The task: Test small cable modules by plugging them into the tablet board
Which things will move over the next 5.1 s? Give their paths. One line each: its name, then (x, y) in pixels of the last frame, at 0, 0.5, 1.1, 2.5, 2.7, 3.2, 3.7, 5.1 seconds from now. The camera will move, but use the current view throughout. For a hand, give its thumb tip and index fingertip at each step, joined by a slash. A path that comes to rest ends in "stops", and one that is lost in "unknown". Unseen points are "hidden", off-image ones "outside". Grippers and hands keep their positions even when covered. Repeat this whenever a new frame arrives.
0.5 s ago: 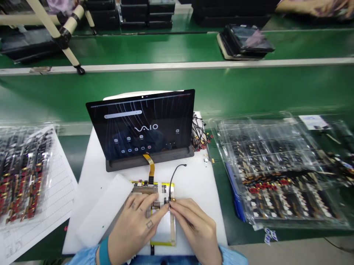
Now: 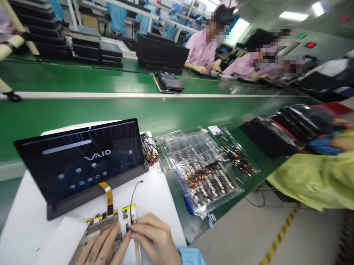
thin black cable module: (132, 198) (131, 201) (132, 201) (127, 204) (128, 203) (130, 200) (134, 205) (129, 207)
white foam sheet: (60, 244) (60, 244) (60, 244) (59, 259) outside (88, 259) outside outside
right hand: (135, 231)/(129, 228) (136, 230)/(126, 227) (139, 229)/(130, 228) (131, 219)/(128, 197) (106, 206)/(105, 179) (140, 179)/(138, 179) (145, 186)/(139, 186) (148, 187)/(138, 188)

